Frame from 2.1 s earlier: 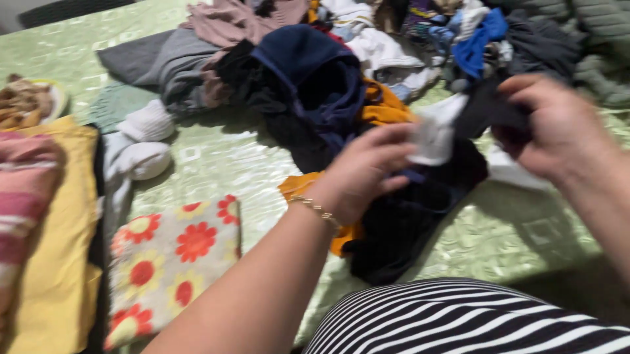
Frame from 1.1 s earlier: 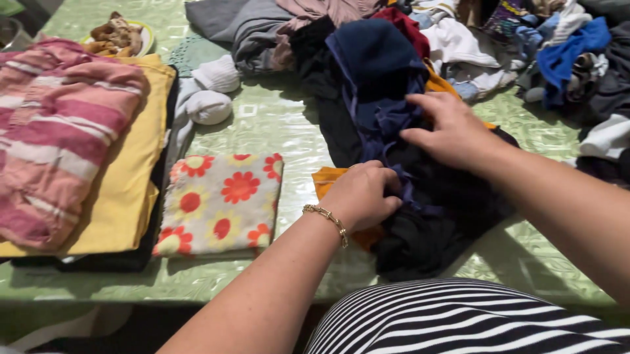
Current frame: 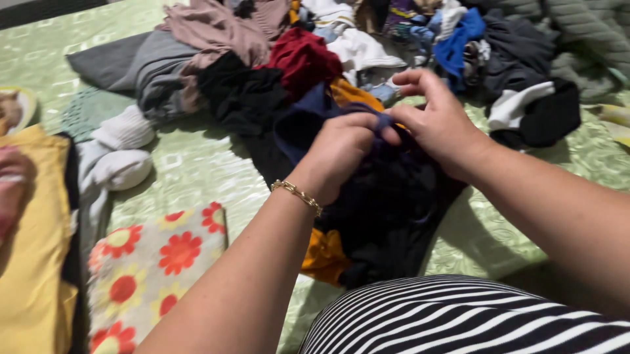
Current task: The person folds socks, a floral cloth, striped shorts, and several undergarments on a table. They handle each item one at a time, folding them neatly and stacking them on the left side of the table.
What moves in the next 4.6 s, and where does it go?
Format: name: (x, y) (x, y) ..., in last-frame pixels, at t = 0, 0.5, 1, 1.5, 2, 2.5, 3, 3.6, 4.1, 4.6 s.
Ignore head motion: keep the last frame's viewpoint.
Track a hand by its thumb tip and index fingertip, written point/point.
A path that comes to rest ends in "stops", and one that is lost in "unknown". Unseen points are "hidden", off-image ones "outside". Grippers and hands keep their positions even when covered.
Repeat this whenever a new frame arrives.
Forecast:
navy blue bra: (330, 128) (393, 165) (346, 151) (320, 175) (201, 170) (224, 201) (171, 155) (174, 221) (140, 250) (140, 250)
black and orange garment: (379, 216) (379, 216) (379, 216) (379, 216) (379, 216) (379, 216) (379, 216) (379, 216) (379, 216) (344, 216)
left hand: (370, 148)/(393, 143) (376, 140)/(371, 133) (264, 105)/(267, 98) (286, 130)/(294, 130) (120, 185)/(159, 164) (167, 187)/(179, 173) (91, 256)/(107, 222) (144, 264)/(81, 229) (230, 218)/(223, 193) (313, 190)/(322, 170)
right hand: (391, 112)/(394, 86) (385, 114)/(372, 119) (365, 126)/(336, 114) (290, 117)/(266, 96) (304, 112)/(293, 101) (210, 185)/(207, 184) (198, 90)/(181, 107) (204, 215)/(207, 182) (296, 172)/(304, 136) (315, 173)/(312, 177)

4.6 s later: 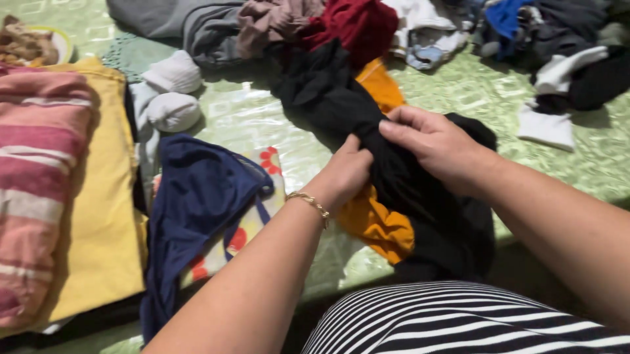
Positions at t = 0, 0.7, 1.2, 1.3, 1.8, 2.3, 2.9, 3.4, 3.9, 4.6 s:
black and white socks: (583, 75) (583, 75) (583, 75) (583, 75) (583, 75) (560, 116) hidden hidden hidden hidden
black and orange garment: (404, 177) (448, 213) (484, 221) (480, 206) (476, 140) (495, 124) (563, 107) outside (629, 116) (629, 116)
left hand: (374, 150)/(380, 133) (346, 167)/(350, 155) (462, 192)/(402, 140) (458, 176)/(421, 121) (481, 121)/(443, 67) (474, 131)/(472, 79) (568, 120)/(555, 68) (567, 108)/(537, 71) (507, 117)/(487, 94) (430, 117)/(429, 114)
right hand: (386, 128)/(379, 135) (517, 155)/(511, 151) (483, 187)/(460, 154) (481, 170)/(461, 143) (533, 97)/(539, 65) (585, 135)/(560, 114) (590, 55)/(581, 35) (496, 38)/(491, 8) (478, 37)/(492, 23) (457, 86)/(438, 93)

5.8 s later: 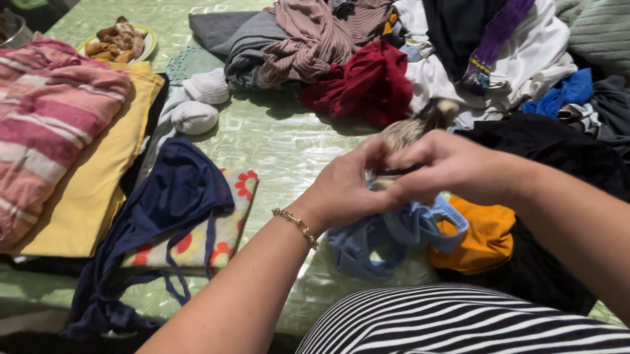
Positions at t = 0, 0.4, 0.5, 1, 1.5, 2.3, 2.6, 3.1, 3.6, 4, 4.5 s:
leopard print beige underwear: (413, 133) (412, 161) (413, 170) (328, 210) stops
red underwear: (360, 86) (360, 86) (360, 86) (360, 86) (402, 171) (397, 171) (388, 168) (402, 161) (407, 164) (408, 145) (397, 152)
left hand: (398, 197)/(398, 152) (341, 177)/(329, 168) (340, 178)/(331, 161) (351, 188)/(334, 152) (367, 190)/(355, 185) (302, 142)/(301, 128) (300, 147)/(312, 137) (282, 160)/(244, 170) (406, 153)/(406, 134) (291, 106)/(302, 94) (291, 96)/(269, 98)
right hand: (395, 195)/(418, 198) (504, 114)/(507, 131) (501, 118)/(493, 132) (385, 136)/(390, 110) (449, 174)/(441, 159) (459, 137)/(456, 121) (404, 212)/(398, 192) (519, 136)/(499, 138) (455, 144)/(434, 147) (503, 128)/(480, 140) (453, 143)/(458, 153)

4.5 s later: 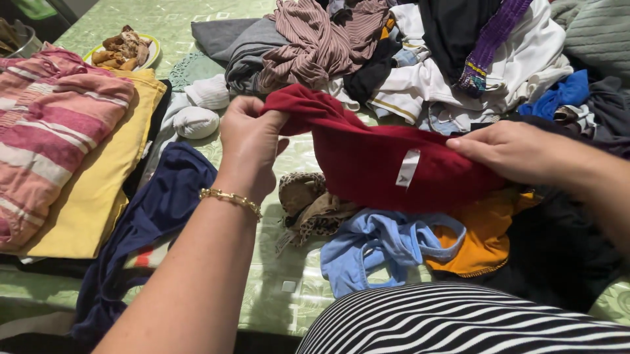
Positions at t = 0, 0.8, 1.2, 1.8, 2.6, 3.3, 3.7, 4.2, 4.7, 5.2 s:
red underwear: (394, 157) (402, 154) (407, 168) (373, 136) (372, 183) (381, 189) (387, 197) (395, 169) (375, 163) (369, 170)
left hand: (288, 103)/(266, 105) (333, 202)/(308, 173) (350, 221)/(315, 227) (283, 160)/(283, 153) (318, 152)/(318, 151) (333, 176)/(318, 171) (360, 207)/(365, 205) (316, 190)/(290, 174) (295, 160)/(278, 166) (320, 187)/(304, 169)
right hand: (450, 148)/(457, 158) (471, 92)/(470, 88) (508, 106)/(498, 102) (476, 126)/(478, 117) (403, 152)/(399, 143) (437, 127)/(437, 132) (382, 162)/(406, 174) (442, 118)/(435, 104) (424, 85)/(425, 75) (426, 198)/(421, 173)

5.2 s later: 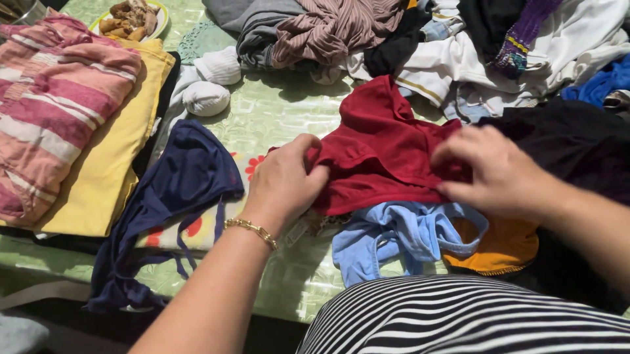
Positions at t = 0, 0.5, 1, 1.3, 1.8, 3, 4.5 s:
red underwear: (384, 155) (392, 157) (389, 154) (391, 153) (389, 168) (394, 166) (414, 189)
left hand: (332, 172)/(315, 153) (289, 194)/(315, 187) (370, 210)/(379, 194) (353, 194)/(369, 178) (350, 179)/(361, 181) (374, 160)/(371, 157) (403, 125)/(400, 132)
right hand: (442, 187)/(438, 160) (516, 173)/(497, 166) (425, 217)/(418, 189) (428, 204)/(412, 184) (434, 181)/(426, 177) (428, 171)/(412, 161) (432, 154)/(411, 136)

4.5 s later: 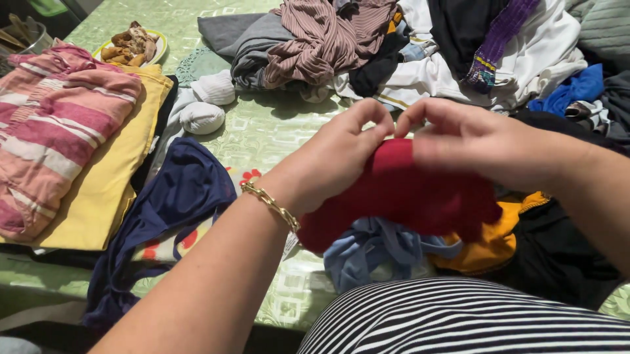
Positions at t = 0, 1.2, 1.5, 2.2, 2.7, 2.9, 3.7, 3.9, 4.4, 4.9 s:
red underwear: (404, 192) (439, 171) (425, 185) (390, 117) (403, 110) (397, 120) (406, 116) (415, 123) (403, 130) (409, 127)
left hand: (391, 130)/(388, 138) (425, 135)/(412, 154) (429, 167)/(403, 122) (362, 124)/(349, 114) (379, 112)/(414, 107) (380, 133)/(373, 110) (404, 90)/(381, 103) (436, 125)/(380, 104) (384, 118)/(400, 114) (417, 109)/(417, 111)
right hand: (419, 157)/(399, 142) (410, 144)/(400, 145) (397, 148)/(387, 160) (409, 118)/(407, 96) (397, 131)/(396, 98) (402, 130)/(395, 104) (421, 109)/(390, 107) (439, 97)/(426, 92) (398, 131)/(411, 84) (414, 105)/(389, 112)

